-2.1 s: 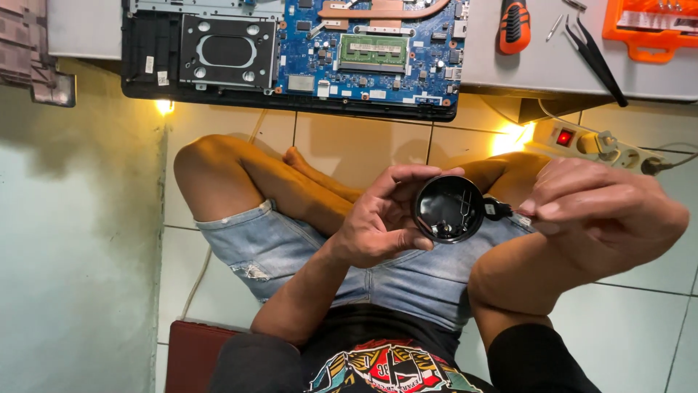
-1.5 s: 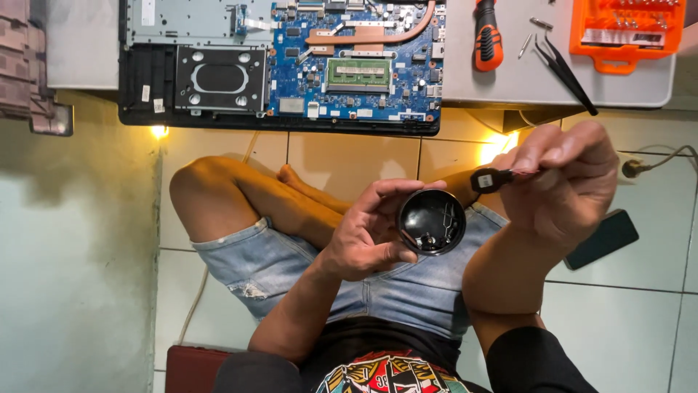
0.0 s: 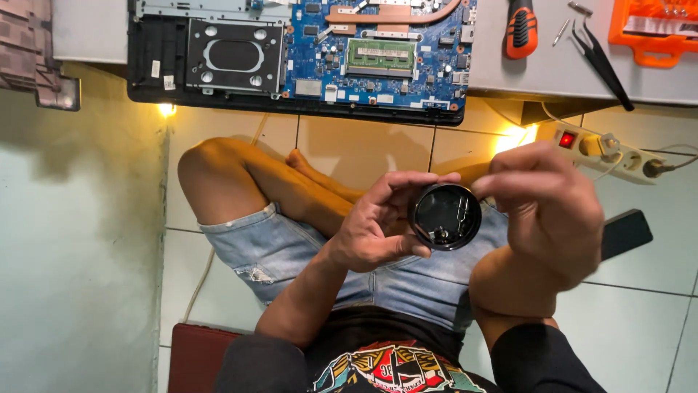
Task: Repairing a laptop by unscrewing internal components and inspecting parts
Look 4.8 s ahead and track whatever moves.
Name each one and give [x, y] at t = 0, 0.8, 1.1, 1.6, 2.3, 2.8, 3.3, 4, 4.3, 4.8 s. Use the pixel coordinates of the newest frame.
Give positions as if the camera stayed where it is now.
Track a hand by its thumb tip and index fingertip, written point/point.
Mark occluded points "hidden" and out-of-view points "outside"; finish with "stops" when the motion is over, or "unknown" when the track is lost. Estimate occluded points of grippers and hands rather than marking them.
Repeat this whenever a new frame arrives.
round black parts container: [446, 216] [449, 219] [450, 222] [452, 222] [451, 223] [452, 216] [450, 207] [450, 203] stops
black wired CMOS coin battery: hidden [507, 215] [510, 198] hidden hidden hidden hidden [499, 168] [559, 166] [551, 174]
left hand: [425, 255]/[433, 182] [428, 256]/[439, 186] [428, 257]/[441, 187] [434, 252]/[447, 188] [432, 250]/[448, 189] [438, 246]/[446, 184] [438, 242]/[438, 180] [440, 240]/[434, 173] stops
right hand: [503, 181]/[489, 188] [475, 222]/[440, 236] [476, 216]/[446, 219] [445, 240]/[436, 220] [441, 241]/[441, 214] [443, 225]/[455, 209] [439, 230]/[474, 202] [453, 208]/[473, 187] [498, 189]/[496, 172] [487, 197]/[492, 183]

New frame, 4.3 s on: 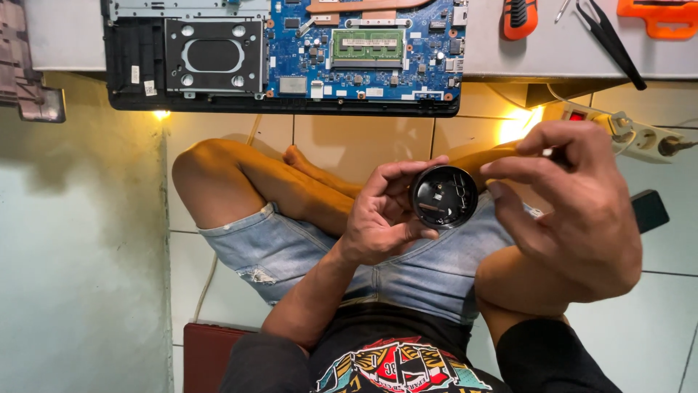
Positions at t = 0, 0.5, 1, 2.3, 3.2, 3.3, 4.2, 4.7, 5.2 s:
small thin dark strip: [429, 206] [432, 207] hidden hidden [495, 135] [497, 134] [529, 137] [526, 136] [525, 143]
right hand: [495, 183]/[492, 165] [483, 192]/[488, 177] [440, 210]/[447, 202] [492, 190]/[522, 176] [492, 150]/[524, 145] [494, 146]/[525, 144] [542, 146]/[556, 133] [530, 149]/[558, 136] [541, 150]/[548, 136]

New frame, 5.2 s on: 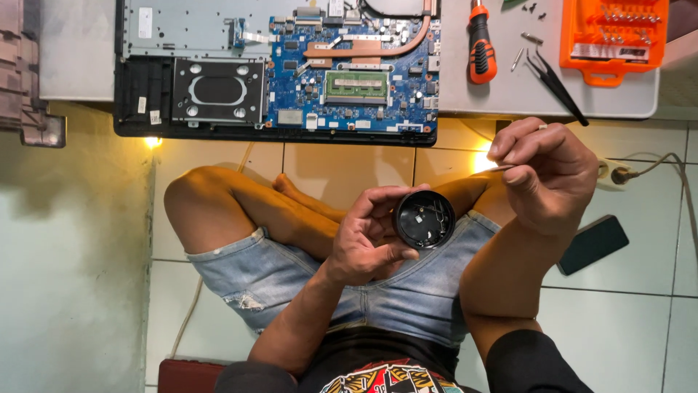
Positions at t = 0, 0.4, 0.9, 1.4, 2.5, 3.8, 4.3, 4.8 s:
black wired CMOS coin battery: hidden hidden [492, 182] [495, 183] [478, 153] [472, 177] hidden hidden
small thin dark strip: [493, 169] [437, 211] [440, 216] [442, 220] [460, 202] hidden hidden hidden
right hand: [506, 175]/[512, 164] [460, 219]/[447, 198] [444, 218]/[440, 204] [453, 218]/[440, 205] [477, 194]/[468, 193] [448, 224]/[444, 218] [469, 203]/[456, 195] [423, 245]/[413, 221]

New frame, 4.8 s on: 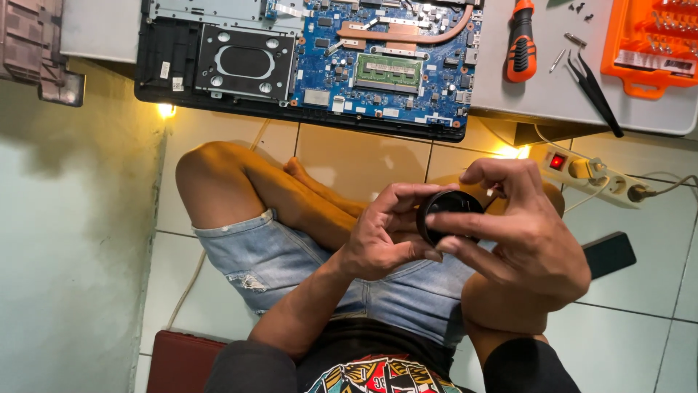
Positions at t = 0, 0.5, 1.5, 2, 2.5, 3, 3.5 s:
round black parts container: [450, 219] [447, 222] [462, 224] hidden outside outside outside
left hand: [437, 259]/[439, 192] [435, 260]/[439, 191] [434, 258]/[436, 185] [315, 174]/[320, 102] [103, 120]/[108, 64] [100, 114]/[109, 63] [96, 110]/[110, 63]
right hand: [445, 243]/[436, 217] [466, 223]/[451, 207] [450, 271]/[458, 196] [564, 31]/outside outside outside outside

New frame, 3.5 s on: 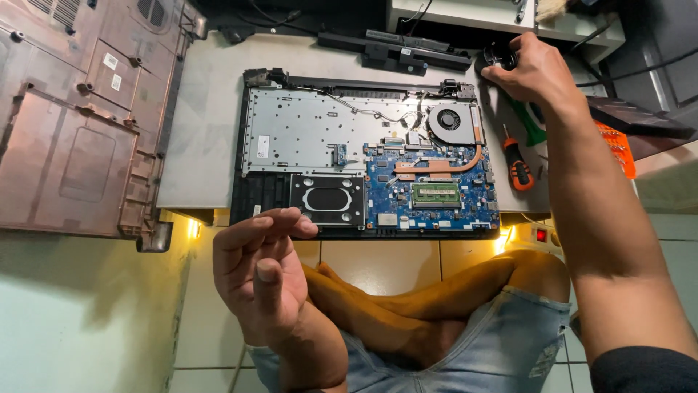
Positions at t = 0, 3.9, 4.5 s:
left hand: [268, 266]/[265, 227] [155, 273]/[53, 148] [397, 171]/[397, 139]
right hand: [485, 69]/[517, 46] [549, 261]/[552, 237] [449, 190]/[450, 152]

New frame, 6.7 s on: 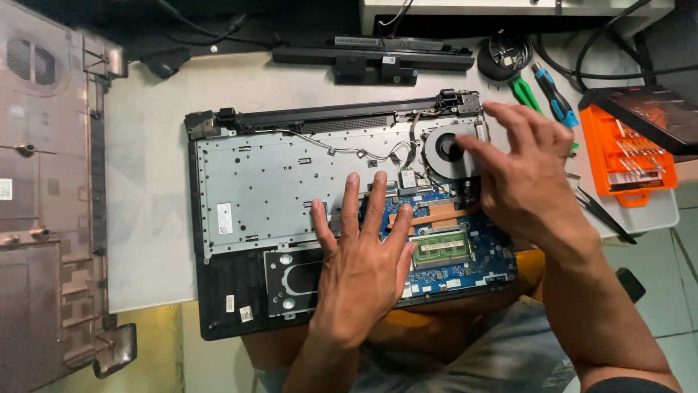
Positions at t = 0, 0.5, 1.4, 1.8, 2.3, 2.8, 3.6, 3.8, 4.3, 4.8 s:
black curved tweezers: [605, 216] [605, 216] [634, 212] [525, 166] [481, 144] [490, 158] [504, 179] [512, 169] [518, 172] [522, 154]
right hand: [491, 168]/[460, 150] [476, 176]/[460, 157] [644, 229]/[651, 224] [533, 181]/[537, 162] [500, 156]/[489, 138] [524, 168]/[499, 148] [493, 179]/[486, 160] [491, 169]/[496, 154] [495, 170]/[502, 156] [490, 157]/[494, 139]

